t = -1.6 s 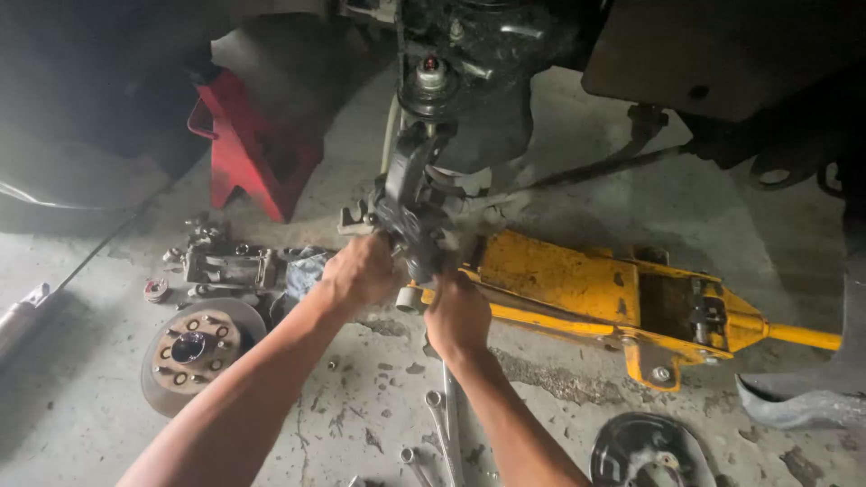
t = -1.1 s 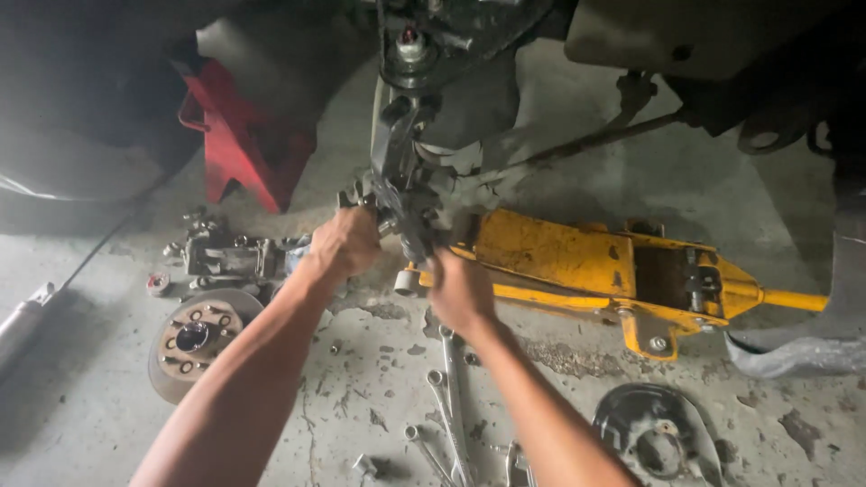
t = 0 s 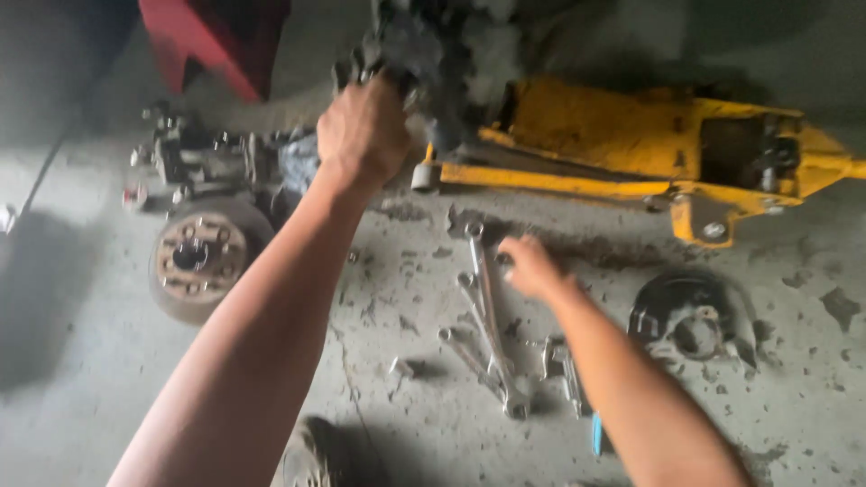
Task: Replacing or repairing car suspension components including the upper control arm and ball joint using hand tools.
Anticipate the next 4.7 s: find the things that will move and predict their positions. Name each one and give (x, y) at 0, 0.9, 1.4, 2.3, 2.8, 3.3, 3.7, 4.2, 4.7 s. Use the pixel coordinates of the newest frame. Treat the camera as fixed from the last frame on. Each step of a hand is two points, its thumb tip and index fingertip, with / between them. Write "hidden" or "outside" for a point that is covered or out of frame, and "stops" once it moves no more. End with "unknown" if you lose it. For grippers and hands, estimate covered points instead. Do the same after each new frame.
dark steering knuckle with spindle: (417, 57) (401, 15) (398, 22) (393, 20) (394, 17) (389, 22) stops
left hand: (387, 120)/(389, 106) (385, 103)/(382, 69) (384, 105)/(381, 71) (381, 103)/(380, 75) (383, 102)/(380, 72) (381, 105)/(377, 76) stops
right hand: (510, 271)/(503, 249) (461, 82)/(441, 57) (457, 83)/(453, 66) (458, 73)/(436, 46) (451, 87)/(427, 70) (452, 82)/(428, 61) (451, 88)/(436, 65) (448, 76)/(434, 53) (446, 86)/(430, 51)

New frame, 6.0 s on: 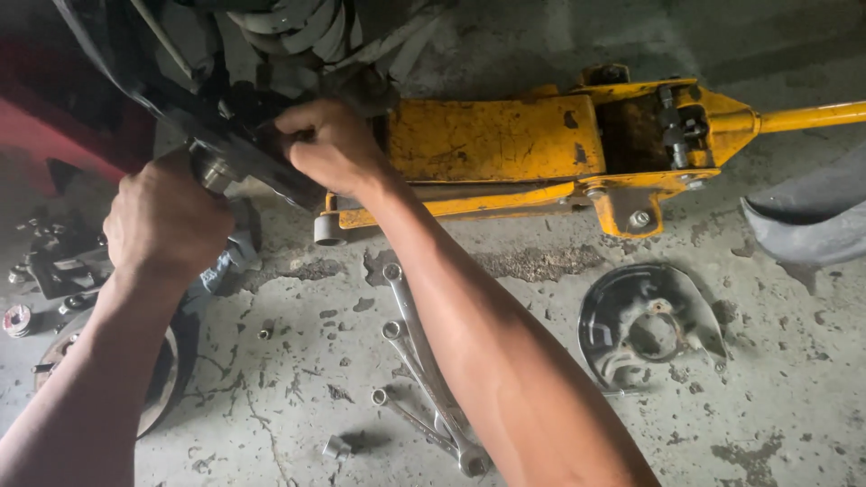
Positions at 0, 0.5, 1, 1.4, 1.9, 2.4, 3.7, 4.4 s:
dark steering knuckle with spindle: (189, 115) (182, 106) (184, 115) (182, 112) (191, 118) (191, 114) (231, 130) (199, 119)
right hand: (300, 151)/(278, 126) (295, 121)/(272, 104) (317, 63)/(300, 101) (300, 108)/(279, 107) (290, 93)/(279, 118) (287, 113)/(277, 114) (416, 353)/(426, 340) (413, 373)/(418, 325)

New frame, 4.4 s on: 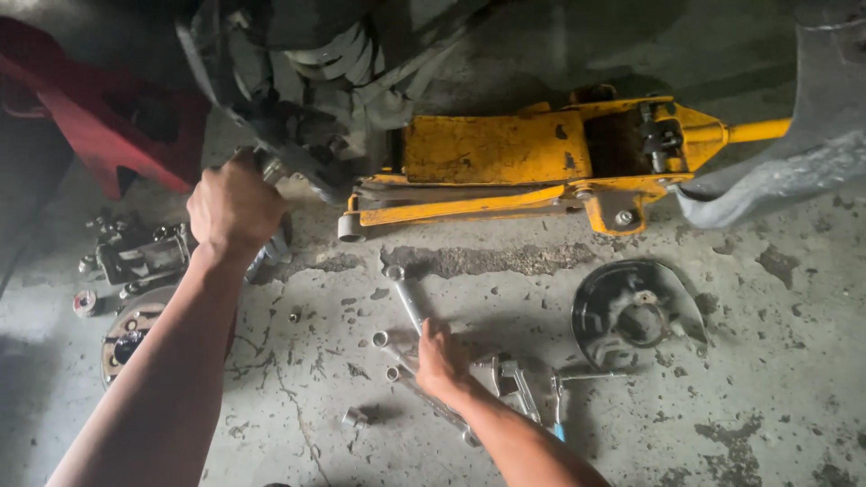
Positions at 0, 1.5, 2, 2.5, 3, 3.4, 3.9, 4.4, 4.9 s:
dark steering knuckle with spindle: (267, 126) (281, 143) (267, 133) (277, 137) (289, 140) (297, 141) (304, 139) stops
long silver combination wrench: (430, 345) (421, 200) (378, 110) (381, 227) (413, 215) (415, 118) (387, 229) (431, 140) (432, 228)
left hand: (268, 194)/(261, 166) (266, 195)/(271, 164) (257, 187)/(263, 167) (260, 177)/(267, 175) (344, 187)/(339, 185) (293, 194)/(293, 194) (300, 183)/(294, 178) (295, 191)/(290, 185) (318, 204)/(294, 184)
right hand: (430, 365)/(435, 320) (410, 200)/(428, 221) (453, 102)/(367, 111) (446, 240)/(403, 190) (437, 226)/(417, 166) (448, 117)/(430, 109) (445, 236)/(442, 204) (482, 137)/(457, 128) (439, 241)/(435, 198)

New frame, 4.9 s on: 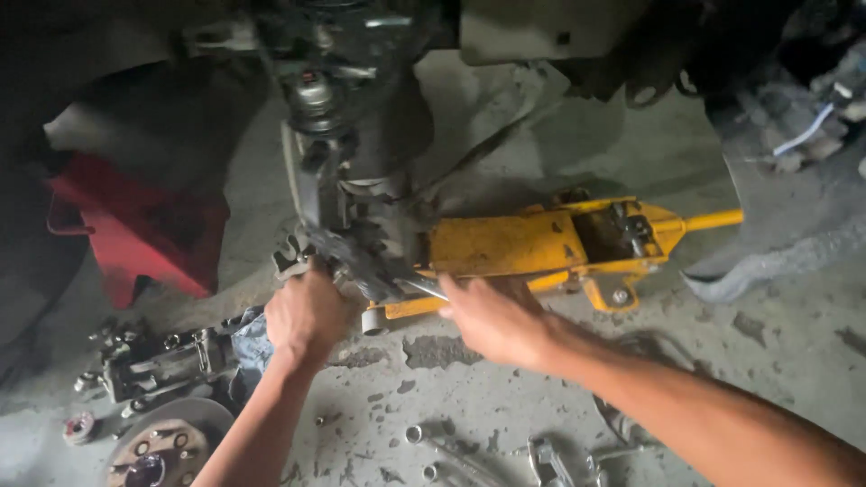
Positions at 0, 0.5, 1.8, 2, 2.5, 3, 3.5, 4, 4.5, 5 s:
long silver combination wrench: (480, 307) (464, 218) (438, 208) (452, 211) (461, 303) (455, 232) (460, 299) (434, 211) (448, 231) (460, 261)
left hand: (347, 294)/(322, 277) (339, 291)/(328, 260) (327, 282)/(324, 268) (328, 279)/(326, 271) (323, 280)/(324, 271) (329, 283)/(323, 268) (326, 273)/(323, 267) (323, 266)/(323, 278) (336, 291)/(318, 268) (321, 287)/(317, 273)
right hand: (464, 318)/(455, 281) (460, 229)/(457, 234) (454, 203)/(409, 216) (464, 215)/(417, 231) (431, 292)/(411, 267) (441, 250)/(398, 235) (429, 287)/(422, 267) (398, 223)/(411, 214) (441, 250)/(394, 236) (430, 279)/(382, 255)

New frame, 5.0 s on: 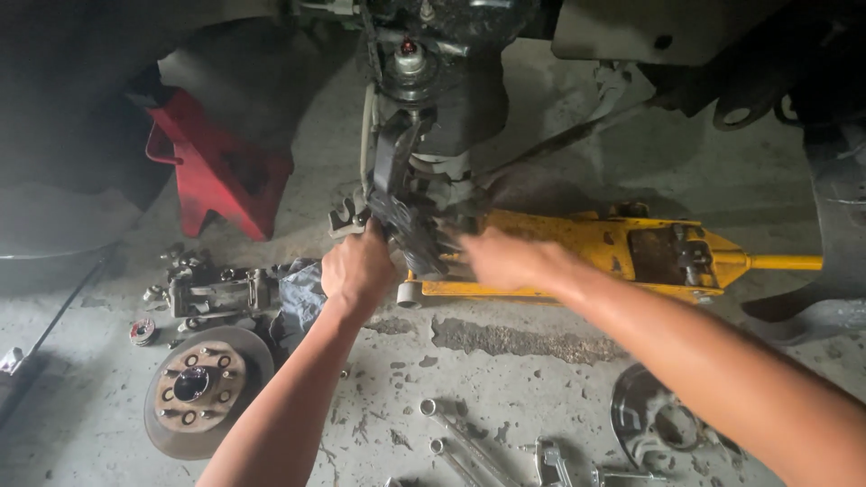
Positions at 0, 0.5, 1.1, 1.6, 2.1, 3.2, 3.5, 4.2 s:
long silver combination wrench: (514, 254) (501, 215) (516, 223) (516, 223) (502, 208) (503, 290) (519, 231) (522, 233)
left hand: (377, 250)/(376, 236) (374, 239)/(372, 239) (378, 227)/(374, 248) (382, 251)/(376, 239) (382, 241)/(377, 234) (384, 246)/(379, 226) stops
right hand: (481, 265)/(439, 232) (480, 225)/(438, 216) (491, 237)/(443, 229) (486, 239)/(457, 229) (484, 214)/(436, 223) (477, 267)/(460, 246) (484, 235)/(452, 215) (471, 237)/(464, 223)

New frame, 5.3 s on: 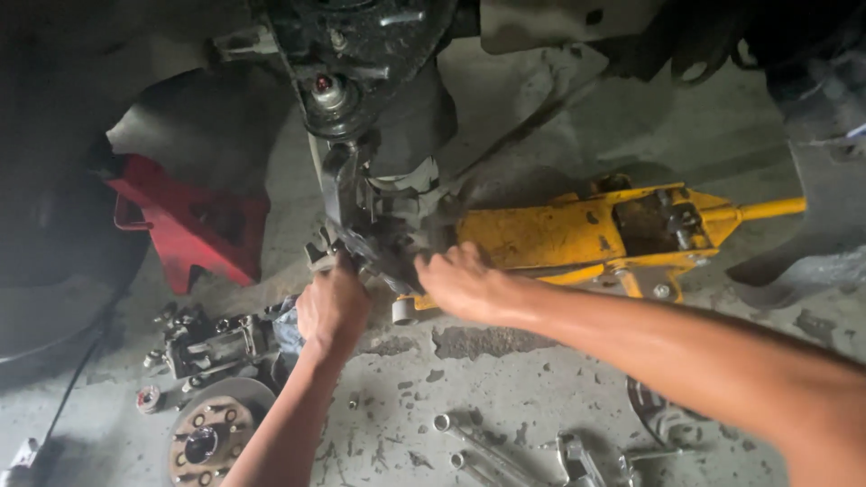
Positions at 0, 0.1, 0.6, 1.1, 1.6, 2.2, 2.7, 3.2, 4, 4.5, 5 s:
long silver combination wrench: (484, 284) (483, 270) (482, 240) (469, 212) (482, 263) (479, 292) (466, 205) (502, 277) (497, 279) (478, 222) (494, 277)
right hand: (450, 283)/(428, 265) (453, 274)/(428, 252) (441, 253)/(405, 243) (450, 220)/(417, 218) (453, 263)/(438, 244) (452, 275)/(424, 245) (449, 226)/(418, 219) (480, 273)/(455, 250) (475, 272)/(446, 248) (457, 224)/(448, 213) (473, 282)/(432, 246)

